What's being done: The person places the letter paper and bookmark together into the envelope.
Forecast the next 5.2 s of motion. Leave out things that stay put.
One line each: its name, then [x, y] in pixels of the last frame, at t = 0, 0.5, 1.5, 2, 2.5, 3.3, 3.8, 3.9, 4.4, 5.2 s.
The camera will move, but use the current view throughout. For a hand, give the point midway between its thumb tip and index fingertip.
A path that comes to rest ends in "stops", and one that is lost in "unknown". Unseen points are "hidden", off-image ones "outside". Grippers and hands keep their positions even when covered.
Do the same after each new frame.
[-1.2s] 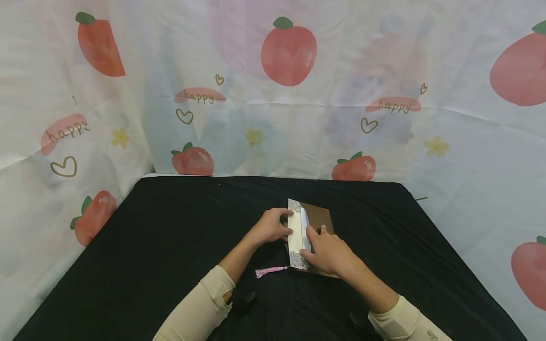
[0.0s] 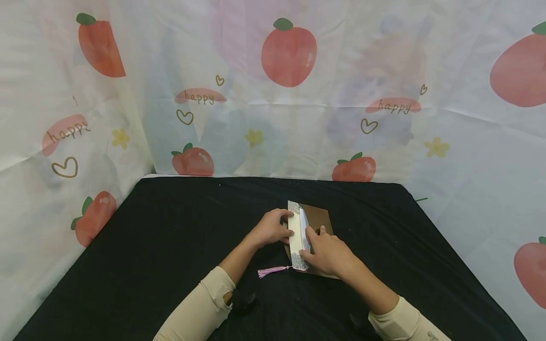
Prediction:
right hand: [313, 242] [313, 243] [311, 243] [311, 243] [310, 244] [310, 243] [310, 244] [309, 246] [306, 251] [307, 251]

